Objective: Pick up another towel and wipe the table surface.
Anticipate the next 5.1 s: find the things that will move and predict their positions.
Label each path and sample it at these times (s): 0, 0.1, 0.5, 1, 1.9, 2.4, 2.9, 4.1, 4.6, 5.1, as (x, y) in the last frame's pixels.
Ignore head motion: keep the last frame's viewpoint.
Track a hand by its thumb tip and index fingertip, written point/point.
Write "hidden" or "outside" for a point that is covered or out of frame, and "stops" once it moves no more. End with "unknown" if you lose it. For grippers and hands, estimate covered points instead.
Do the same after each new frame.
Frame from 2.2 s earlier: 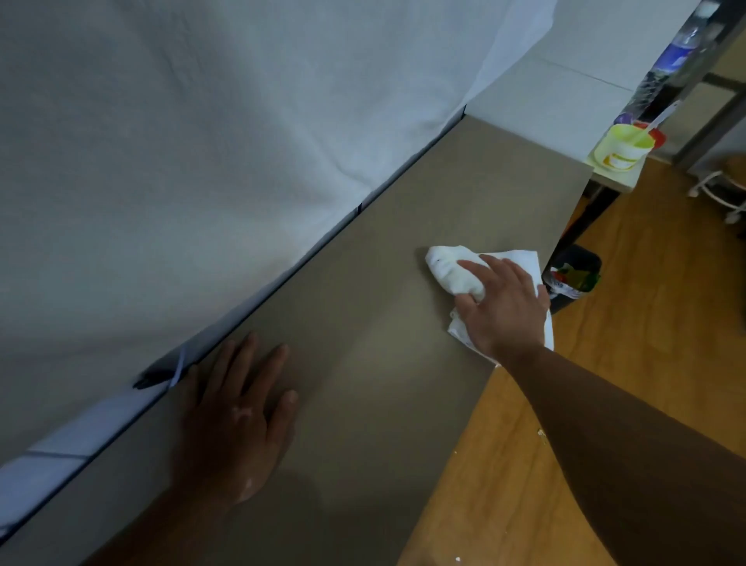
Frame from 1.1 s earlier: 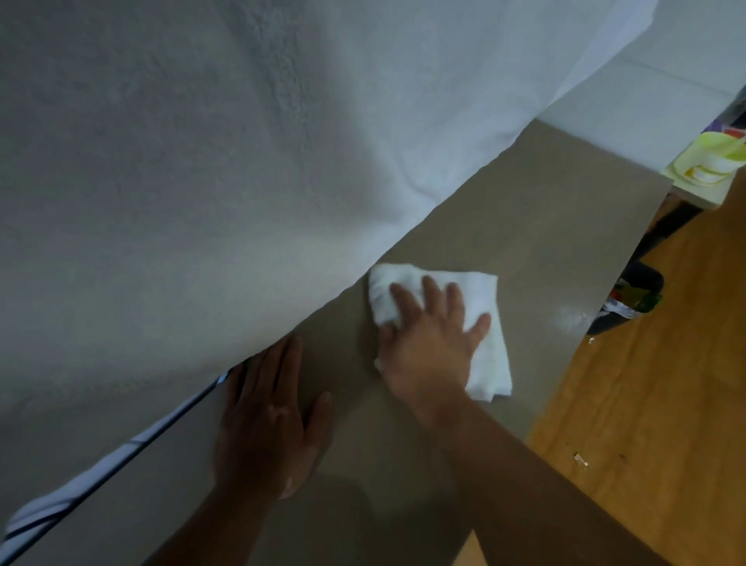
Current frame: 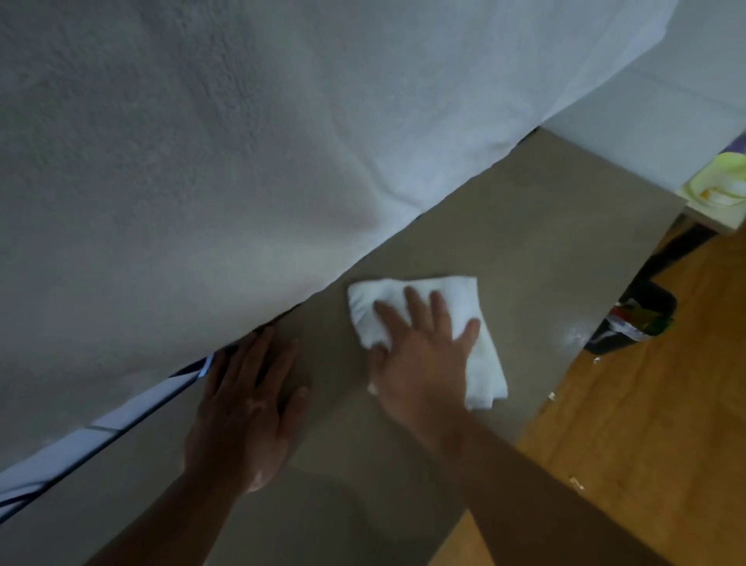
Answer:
white folded towel: (429, 336) (416, 397) (512, 353) (517, 379) (518, 316) (510, 238) (487, 238) (582, 237) (547, 302) (623, 245)
left hand: (299, 386)/(286, 347) (295, 387)/(286, 352) (314, 378)/(307, 344) (407, 343)/(386, 296) (412, 308)/(383, 276) (400, 298)/(370, 269) (401, 294)/(372, 264) (440, 267)/(424, 244) (447, 262)/(426, 244) (441, 267)/(425, 244)
right hand: (376, 345)/(376, 309) (361, 436)/(354, 381) (472, 367)/(460, 327) (468, 378)/(467, 343) (464, 319)/(469, 281) (465, 225)/(469, 200) (447, 241)/(439, 209) (546, 231)/(541, 211) (501, 315)/(494, 288) (586, 230)/(592, 209)

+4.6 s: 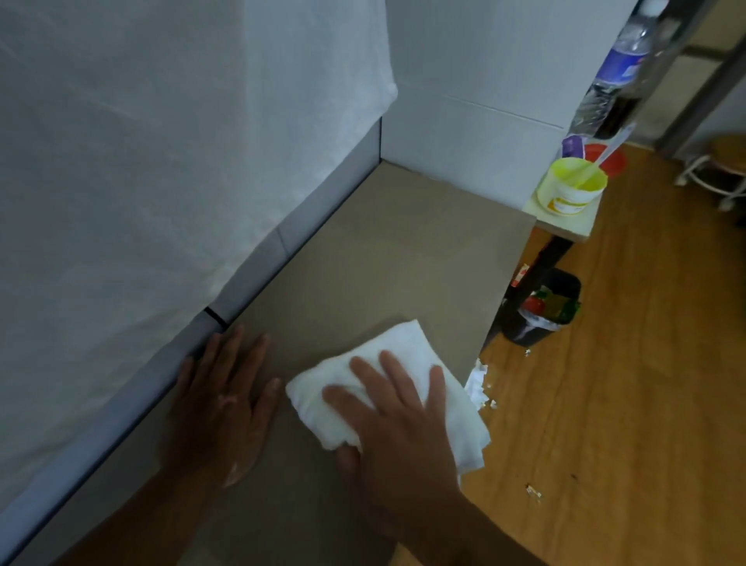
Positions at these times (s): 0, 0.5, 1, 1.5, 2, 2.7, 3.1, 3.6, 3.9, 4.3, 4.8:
white folded towel: (390, 401) (473, 295) (375, 412) (373, 270) (401, 189) (489, 220) (439, 344) (442, 252) (436, 224) (394, 331) outside
left hand: (272, 374)/(259, 344) (269, 379)/(258, 344) (265, 373)/(244, 340) (289, 335)/(268, 310) (330, 289)/(306, 271) (330, 293)/(302, 274) (329, 296)/(303, 278) (323, 297)/(294, 291) (306, 324)/(285, 319) (317, 436)/(298, 408) outside
right hand: (333, 443)/(330, 397) (431, 287)/(435, 257) (297, 443)/(310, 399) (322, 273)/(323, 245) (367, 198)/(356, 177) (467, 228)/(444, 208) (389, 371)/(389, 332) (406, 256)/(397, 230) (397, 220)/(393, 200) (362, 371)/(333, 336) outside

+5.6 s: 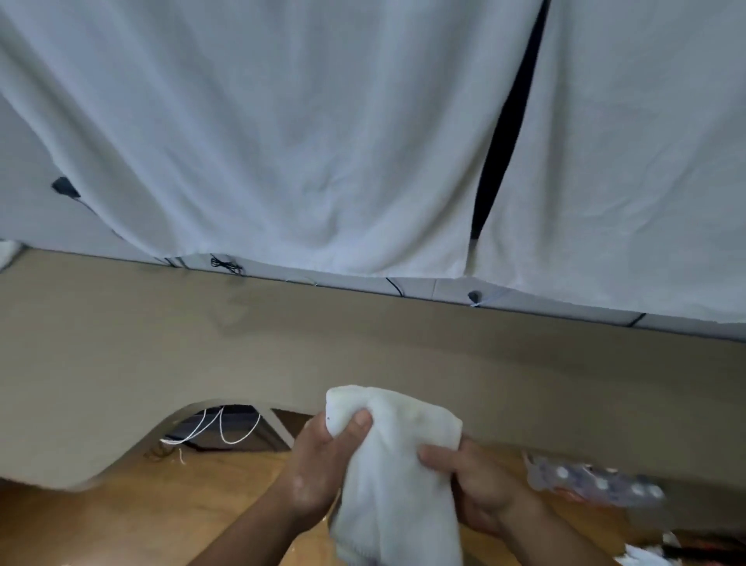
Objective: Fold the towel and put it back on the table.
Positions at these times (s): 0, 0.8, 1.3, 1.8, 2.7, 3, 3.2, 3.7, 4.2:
white folded towel: (393, 476) (163, 563) outside outside outside outside outside outside outside
left hand: (368, 414)/(384, 417) outside outside outside outside outside outside outside outside
right hand: (407, 467)/(393, 439) (186, 539)/(182, 457) outside outside outside outside outside outside outside

